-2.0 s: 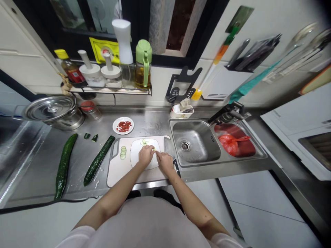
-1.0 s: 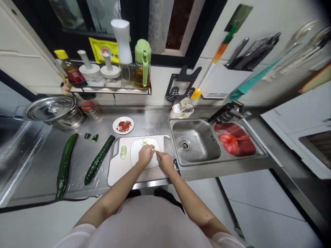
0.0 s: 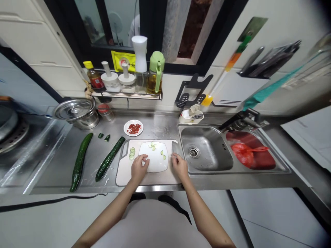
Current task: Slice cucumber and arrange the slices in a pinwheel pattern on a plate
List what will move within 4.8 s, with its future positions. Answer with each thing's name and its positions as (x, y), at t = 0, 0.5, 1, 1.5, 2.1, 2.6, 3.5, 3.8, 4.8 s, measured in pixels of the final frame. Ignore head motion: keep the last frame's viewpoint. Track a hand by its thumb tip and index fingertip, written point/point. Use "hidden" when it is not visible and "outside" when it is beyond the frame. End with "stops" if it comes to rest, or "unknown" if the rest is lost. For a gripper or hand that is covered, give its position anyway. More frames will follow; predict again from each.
thin cucumber slice: hidden hidden (131, 157) (137, 154) (148, 152) (147, 152) (148, 150) (147, 150) (150, 152)
left hand: (147, 159)/(147, 157) (127, 160)/(126, 158) (131, 159)/(128, 158) (137, 152)/(135, 152) (143, 149)/(143, 150) (146, 150)/(146, 145) (149, 151)/(145, 143) (149, 151)/(146, 143) (152, 154)/(148, 149)
right hand: (174, 156)/(172, 154) (170, 157)/(169, 155) (171, 160)/(169, 158) (164, 157)/(162, 155) (151, 150)/(151, 151) (150, 154)/(148, 153) (149, 152)/(151, 155) (148, 153)/(150, 154) (151, 153)/(153, 154)

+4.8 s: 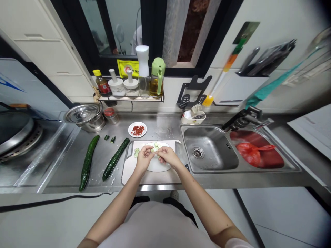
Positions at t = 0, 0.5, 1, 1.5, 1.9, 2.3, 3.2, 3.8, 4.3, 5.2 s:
thin cucumber slice: (155, 151) (161, 153) (166, 154) (166, 154) stops
left hand: (156, 152)/(153, 148) (161, 154)/(159, 152) (165, 154)/(164, 154) (164, 154)/(164, 155) (164, 155)/(165, 155) (163, 155)/(165, 155) (166, 153)/(165, 153) stops
right hand: (156, 152)/(158, 153) (163, 152)/(165, 153) (170, 151)/(169, 152) (170, 152)/(168, 153) (169, 152)/(168, 152) (169, 152)/(168, 152) (171, 153)/(172, 153) (171, 152)/(172, 153) (171, 152)/(172, 153) (174, 152)/(173, 153)

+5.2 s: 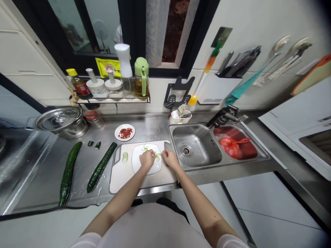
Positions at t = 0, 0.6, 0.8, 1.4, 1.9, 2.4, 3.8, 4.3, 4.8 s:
thin cucumber slice: hidden hidden hidden (125, 159) (124, 158) (134, 154) (141, 149) (142, 150) (143, 153)
left hand: (155, 155)/(154, 155) (155, 155)/(155, 154) (148, 154)/(148, 152) (121, 162)/(120, 160) (124, 160)/(123, 160) (133, 153)/(132, 151) (141, 150)/(140, 150) (142, 150)/(141, 150) (144, 154)/(141, 149)
right hand: (164, 153)/(162, 154) (168, 156)/(166, 158) (170, 157)/(169, 159) (161, 159)/(161, 161) (161, 160)/(161, 164) (143, 154)/(142, 153) (143, 151)/(145, 155) (145, 152)/(145, 155) (146, 155)/(146, 158)

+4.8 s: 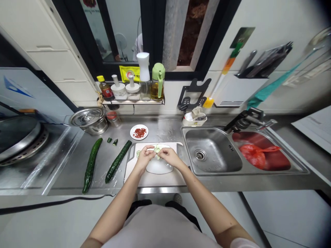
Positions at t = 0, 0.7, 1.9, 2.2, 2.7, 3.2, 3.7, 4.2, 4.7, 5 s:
thin cucumber slice: (157, 152) (158, 164) (157, 165) stops
left hand: (157, 152)/(154, 148) (157, 165)/(158, 160) (156, 166)/(157, 163) (156, 166)/(157, 163) (156, 166)/(157, 164) (156, 166)/(157, 163) (155, 165)/(156, 162) (139, 162)/(139, 159) (138, 157)/(136, 157) (139, 157)/(139, 156)
right hand: (159, 154)/(159, 157) (161, 166)/(161, 169) (160, 169)/(160, 170) (160, 169)/(159, 170) (160, 169)/(159, 170) (160, 168)/(160, 170) (161, 167)/(160, 168) (167, 163)/(164, 163) stops

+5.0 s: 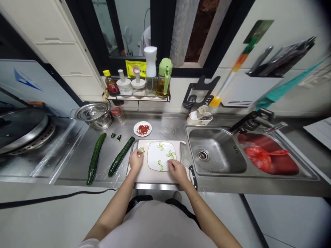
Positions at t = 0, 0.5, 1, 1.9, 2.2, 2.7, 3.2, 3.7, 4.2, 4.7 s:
thin cucumber slice: (141, 151) (154, 148) (158, 148) (160, 143) (159, 143) (159, 144) (160, 146) (159, 146) (160, 151) (160, 162)
left hand: (142, 154)/(142, 153) (153, 149)/(150, 147) (155, 146)/(153, 149) (161, 144)/(159, 147) (160, 144)/(159, 144) (159, 145)/(158, 145) (159, 146)/(159, 146) (160, 146)/(158, 147) (159, 153)/(159, 150) (157, 163)/(158, 162)
right hand: (170, 163)/(167, 163) (163, 150)/(161, 148) (161, 145)/(160, 147) (162, 145)/(160, 146) (162, 145)/(161, 147) (162, 145)/(162, 148) (162, 145)/(162, 149) (161, 146)/(161, 149) (162, 152)/(162, 153) (163, 160)/(161, 160)

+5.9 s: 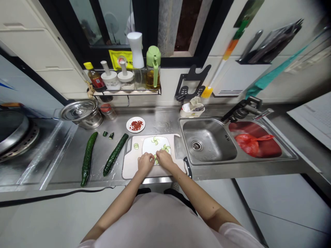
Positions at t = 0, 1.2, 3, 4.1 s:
thin cucumber slice: (136, 146) (136, 146) (140, 146) (149, 146)
left hand: (152, 159)/(153, 159) (155, 157)/(154, 158) (142, 145)/(140, 145) (149, 146)/(148, 142)
right hand: (158, 156)/(157, 156) (167, 151)/(166, 153) (163, 153)/(161, 153) (152, 148)/(150, 148)

